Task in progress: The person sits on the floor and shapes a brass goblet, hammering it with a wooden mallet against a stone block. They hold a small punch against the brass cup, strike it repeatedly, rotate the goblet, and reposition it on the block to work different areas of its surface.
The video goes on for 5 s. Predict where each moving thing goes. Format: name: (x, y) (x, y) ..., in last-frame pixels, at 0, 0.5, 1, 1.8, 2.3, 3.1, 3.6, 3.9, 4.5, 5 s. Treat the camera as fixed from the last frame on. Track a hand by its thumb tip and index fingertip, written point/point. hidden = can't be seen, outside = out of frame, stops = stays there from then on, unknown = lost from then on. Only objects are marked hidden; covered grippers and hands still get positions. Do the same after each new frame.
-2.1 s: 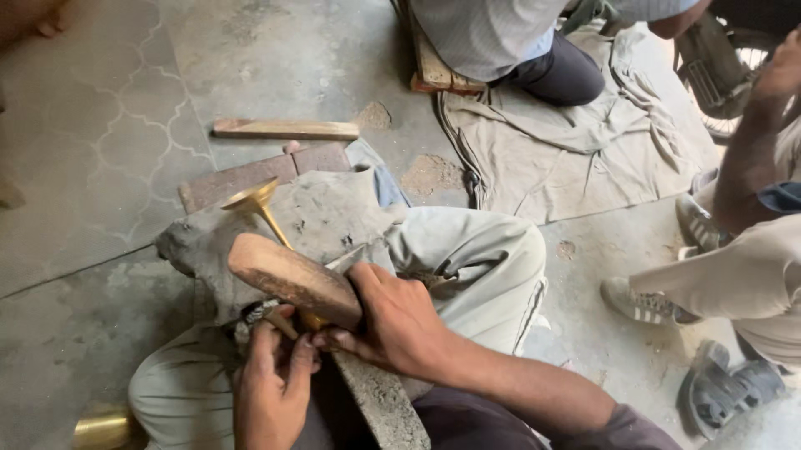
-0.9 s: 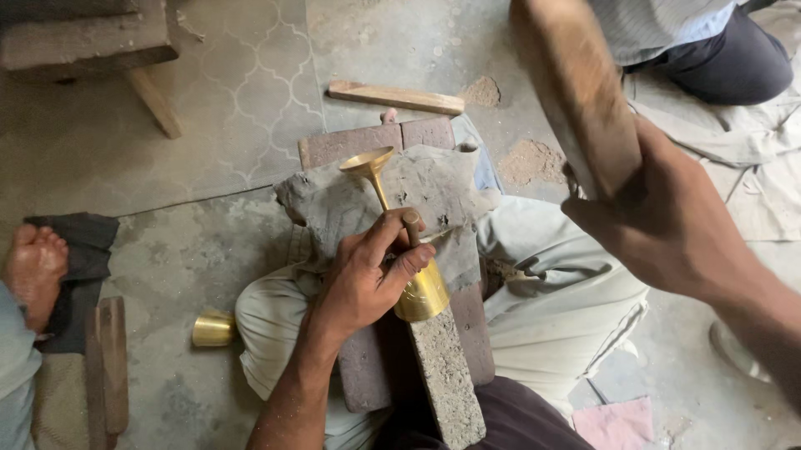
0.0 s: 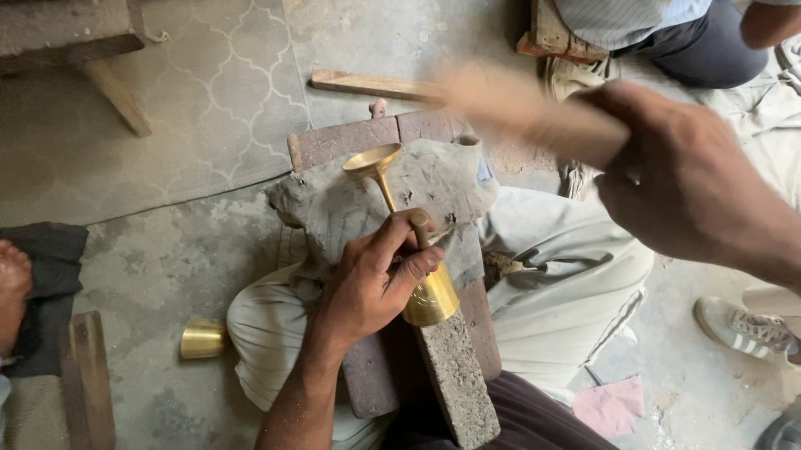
wooden mallet stick: (595, 135) (601, 107) (588, 161) (606, 171) (642, 169) (649, 173) (680, 119) (616, 193) (675, 179) (625, 233)
slim metal punch: (422, 234) (424, 236) (432, 236) (439, 248) (439, 251) (440, 257) (444, 261) (441, 260) (441, 261) (432, 264)
left hand: (438, 256)/(432, 229) (439, 258)/(434, 233) (443, 262)/(438, 229) (447, 273)/(443, 245) (448, 275)/(446, 239) (445, 282)/(449, 245) (446, 285)/(448, 252) (445, 285)/(450, 246) (446, 288)/(451, 247) (442, 280)/(450, 247)
right hand: (614, 165)/(575, 120) (610, 171)/(586, 114) (623, 172)/(588, 132) (629, 187)/(610, 140) (641, 193)/(620, 149) (636, 203)/(619, 160) (622, 200)/(609, 172) (636, 205)/(624, 161) (640, 210)/(621, 180) (638, 233)/(620, 194)

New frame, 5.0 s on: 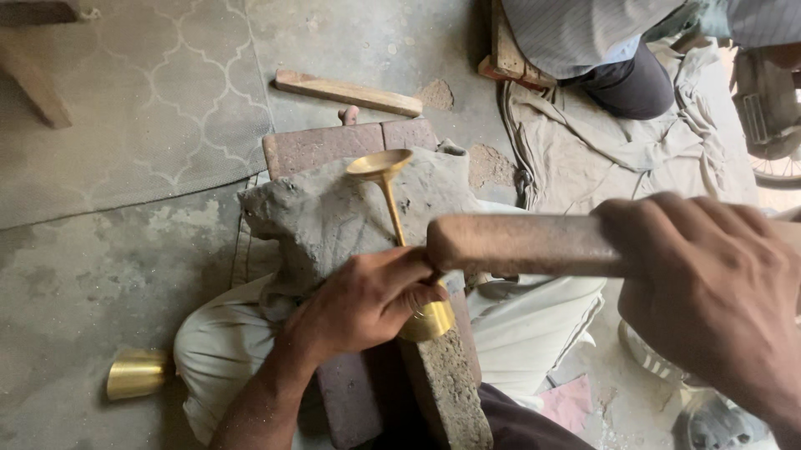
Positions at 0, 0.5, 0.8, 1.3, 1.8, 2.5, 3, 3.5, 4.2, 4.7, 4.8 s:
wooden mallet stick: (619, 246) (574, 289) (458, 288) (460, 266) (580, 207) (597, 184) (581, 188) (603, 224) (611, 202) (610, 231) (611, 233)
slim metal punch: (433, 278) (395, 277) (320, 292) (357, 279) (406, 265) (414, 267) (420, 272) (415, 286) (426, 281) stops
left hand: (442, 295)/(452, 260) (425, 283)/(420, 256) (353, 307)/(340, 285) (396, 293)/(372, 268) (432, 273)/(417, 250) (438, 282)/(424, 267) (442, 288)/(427, 275) (443, 294)/(429, 274) (442, 297)/(432, 277) stops
right hand: (631, 246)/(615, 210) (572, 294)/(577, 261) (412, 322)/(459, 256) (435, 310)/(439, 248) (550, 245)/(562, 205) (595, 200)/(553, 150) (597, 205)/(570, 175) (626, 231)/(589, 196) (614, 225)/(586, 180) (621, 233)/(595, 185) (622, 239)/(598, 186)

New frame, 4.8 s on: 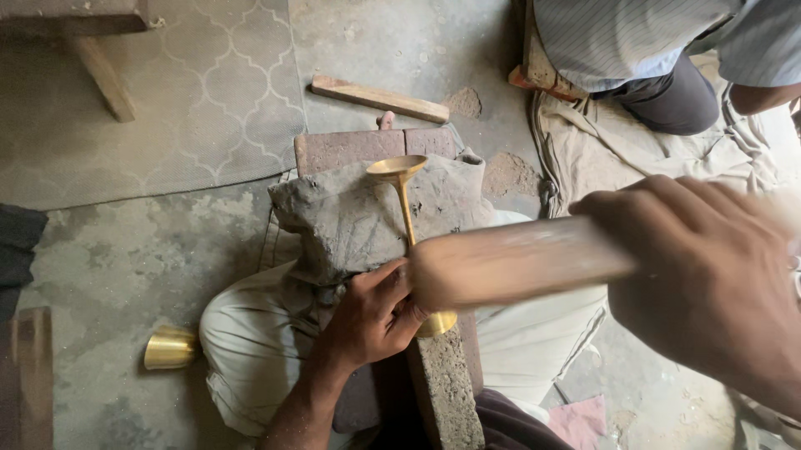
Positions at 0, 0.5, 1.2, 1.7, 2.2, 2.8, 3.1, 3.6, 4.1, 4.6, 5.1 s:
wooden mallet stick: (607, 247) (594, 255) (591, 243) (588, 254) (607, 201) (589, 185) (590, 184) (607, 116) (544, 172) stops
slim metal punch: (424, 286) (423, 288) (408, 286) (397, 285) (391, 255) (432, 246) (437, 246) (416, 246) (412, 261) stops
left hand: (438, 302)/(436, 276) (437, 307)/(438, 281) (430, 306)/(430, 283) (411, 296)/(410, 286) (421, 275)/(402, 257) (445, 273)/(428, 248) (445, 275)/(434, 246) (432, 278)/(415, 262) (428, 284)/(411, 267) (427, 285)/(413, 265) (424, 289)/(411, 263)
right hand: (619, 254)/(596, 201) (622, 268)/(583, 225) (611, 239)/(566, 216) (601, 242)/(567, 222) (608, 250)/(611, 175) (615, 196)/(588, 143) (615, 184)/(589, 164) (580, 191)/(573, 135) (567, 158)/(544, 128) (570, 161)/(534, 123) (581, 174)/(533, 132)

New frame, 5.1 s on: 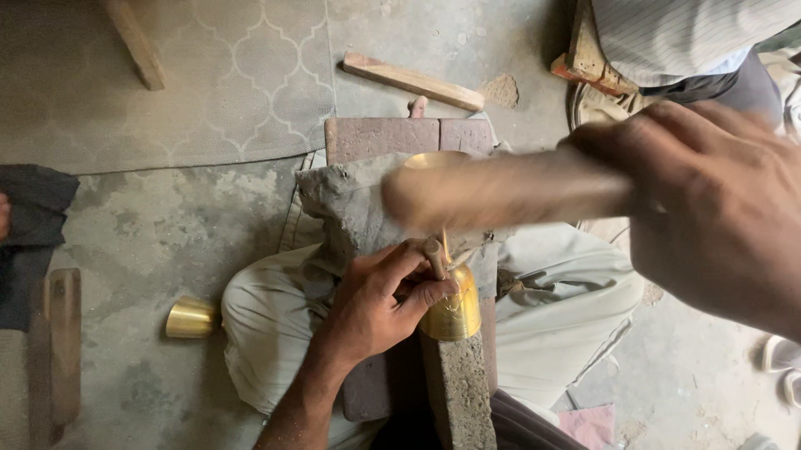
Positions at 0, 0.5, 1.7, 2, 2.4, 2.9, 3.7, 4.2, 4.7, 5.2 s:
wooden mallet stick: (595, 183) (599, 196) (608, 187) (613, 196) (649, 158) (629, 315) (633, 323) (594, 439) (617, 379) (662, 268)
plain brass goblet: (205, 319) (205, 319) (205, 319) (205, 319) (205, 319) (205, 319) (205, 319) (167, 333) (156, 347) (156, 347)
slim metal punch: (437, 261) (440, 268) (445, 266) (442, 265) (302, 298) (281, 434) hidden hidden hidden hidden
thick metal punch: hidden hidden hidden hidden hidden hidden hidden hidden (209, 416) (407, 254)
left hand: (453, 291)/(442, 263) (453, 296)/(445, 261) (451, 295)/(446, 264) (451, 292)/(443, 262) (340, 306)/(319, 298) (297, 439)/(284, 433) (309, 356)/(298, 350) (263, 371)/(249, 370) (216, 407)/(209, 399) (438, 278)/(408, 249)
right hand: (641, 184)/(591, 133) (648, 181)/(585, 153) (630, 202)/(628, 150) (653, 193)/(618, 153) (648, 244)/(668, 201) (603, 290)/(615, 268) (602, 322)/(620, 295) (578, 391)/(592, 392) (599, 352)/(608, 359) (625, 290)/(649, 266)

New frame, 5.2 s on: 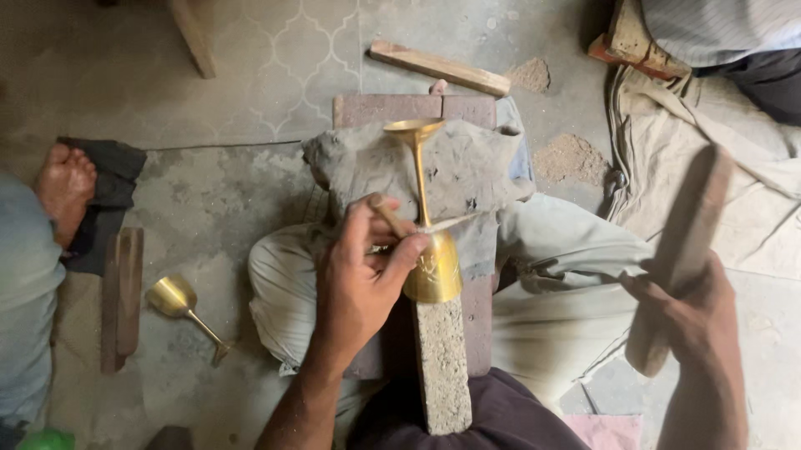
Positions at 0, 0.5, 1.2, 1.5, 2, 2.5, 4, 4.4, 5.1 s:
wooden mallet stick: (680, 260) (652, 233) (665, 167) (633, 203) (630, 168) (627, 173) (635, 130) (651, 156) (594, 168)
thick metal punch: (392, 219) (483, 220) (465, 221) (465, 221) (457, 216) (454, 219) (440, 229) (437, 234) (431, 232)
left hand: (418, 242)/(394, 215) (471, 244)/(480, 207) (471, 249)/(459, 215) (471, 248)/(460, 212) (464, 248)/(446, 219) (461, 247)/(447, 216) (452, 255)/(437, 231) (448, 255)/(433, 232) (445, 256)/(434, 227)
right hand: (636, 281)/(668, 259) (619, 249)/(647, 209) (633, 199)/(619, 162) (658, 199)/(634, 163) (644, 195)/(632, 154) (654, 176)/(641, 134) (631, 162)/(620, 119) (640, 158)/(601, 147) (615, 154)/(588, 125)

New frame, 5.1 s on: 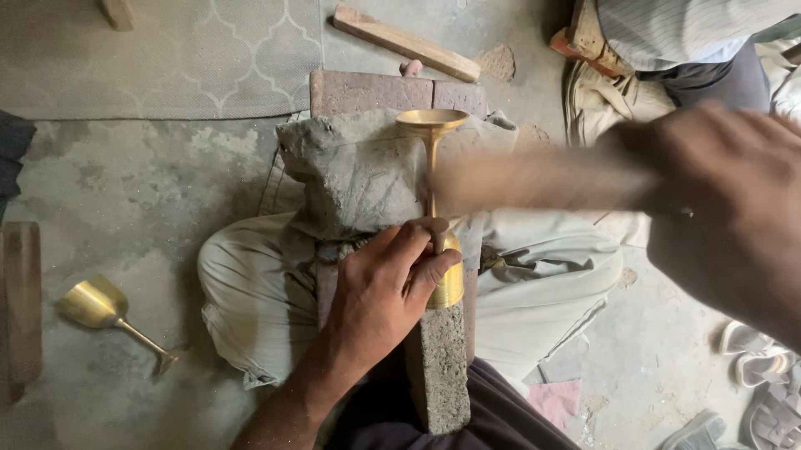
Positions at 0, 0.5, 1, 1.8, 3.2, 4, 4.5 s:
wooden mallet stick: (626, 179) (710, 132) (681, 145) (716, 214) (636, 153) (599, 154) (600, 136)
thick metal punch: (438, 236) (438, 244) (436, 243) (427, 225) (418, 234) (428, 240) (431, 237)
left hand: (454, 262)/(442, 231) (455, 265)/(441, 241) (454, 266)/(439, 243) (454, 259)/(442, 230) (443, 251)/(425, 228) (447, 254)/(435, 231) (447, 250)/(433, 232)
right hand: (647, 166)/(626, 134) (668, 175)/(667, 137) (664, 170)/(616, 150) (692, 213)/(669, 192) (663, 154)/(637, 109) (631, 121)/(579, 104) (633, 98)/(582, 96)

